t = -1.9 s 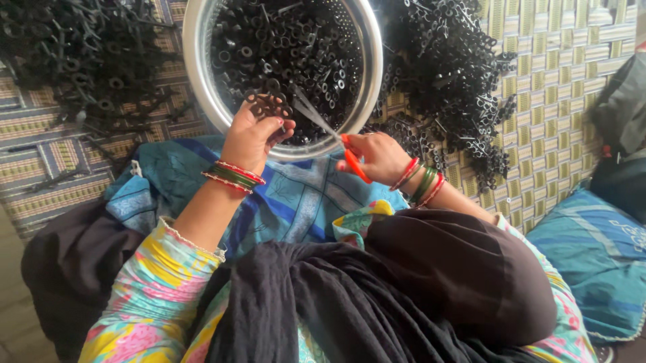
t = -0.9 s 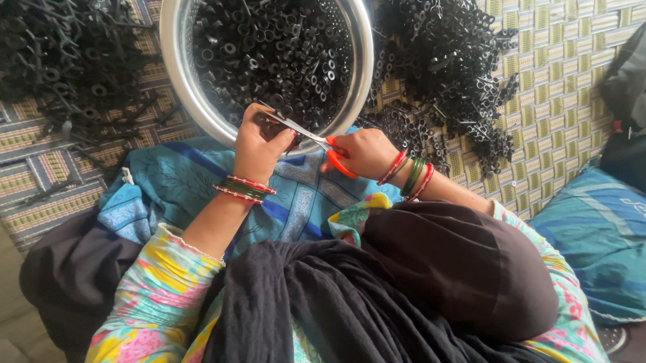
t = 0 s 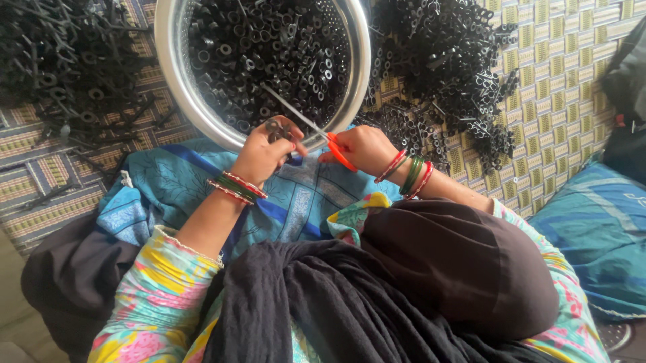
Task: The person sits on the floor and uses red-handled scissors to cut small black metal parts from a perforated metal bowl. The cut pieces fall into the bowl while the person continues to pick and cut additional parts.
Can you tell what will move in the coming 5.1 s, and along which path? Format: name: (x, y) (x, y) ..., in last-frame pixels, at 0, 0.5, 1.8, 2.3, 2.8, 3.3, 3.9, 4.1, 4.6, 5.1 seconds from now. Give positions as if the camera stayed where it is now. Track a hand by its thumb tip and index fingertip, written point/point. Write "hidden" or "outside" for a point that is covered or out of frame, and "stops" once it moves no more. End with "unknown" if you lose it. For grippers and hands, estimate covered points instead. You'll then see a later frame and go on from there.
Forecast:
red-handled scissors: (323, 136) (323, 143) (321, 147) (319, 142) (320, 140) (328, 133) (341, 129) (348, 127) (388, 106) (379, 106)
cluster of black ring parts: (281, 133) (268, 123) (282, 130) (294, 136) (297, 142) hidden hidden hidden hidden hidden
left hand: (297, 136)/(301, 128) (284, 109)/(277, 101) (297, 125)/(291, 115) (303, 130)/(297, 119) (311, 140)/(305, 122) (129, 26)/(169, 20) (289, 51)/outside (290, 102)/(292, 39) (340, 80)/(347, 39) (280, 117)/(270, 75)
right hand: (324, 159)/(343, 159) (326, 169)/(328, 140) (324, 173)/(340, 159) (323, 166)/(334, 160) (323, 164)/(332, 161) (326, 155)/(343, 165) (337, 150)/(345, 163) (343, 147)/(347, 160) (373, 112)/(367, 134) (350, 112)/(345, 99)

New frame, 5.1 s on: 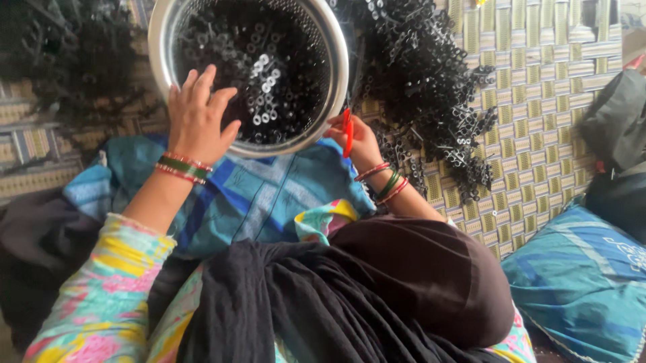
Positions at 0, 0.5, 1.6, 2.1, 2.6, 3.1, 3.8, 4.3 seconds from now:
red-handled scissors: (348, 117) (337, 137) (396, 117) (369, 92) (327, 80) (327, 79) (314, 86) (289, 110)
perforated metal bowl: (248, 61) (248, 61) (248, 61) (248, 61) (251, 49) stops
blue patterned pillow: (232, 192) (224, 195) (216, 182) (235, 191) stops
left hand: (252, 116)/(246, 76) (242, 216)/(260, 186) (249, 212)/(261, 204) (248, 165)/(242, 163) (274, 141)/(267, 139) (274, 79)/(270, 60) (287, 79)/(287, 73) (280, 74)/(274, 57)
right hand: (321, 120)/(319, 109) (303, 134)/(316, 124) (360, 121)/(363, 114) (352, 123)/(363, 111) (288, 92)/(288, 71) (288, 95)/(290, 71) (276, 94)/(285, 98) (274, 132)/(300, 126)

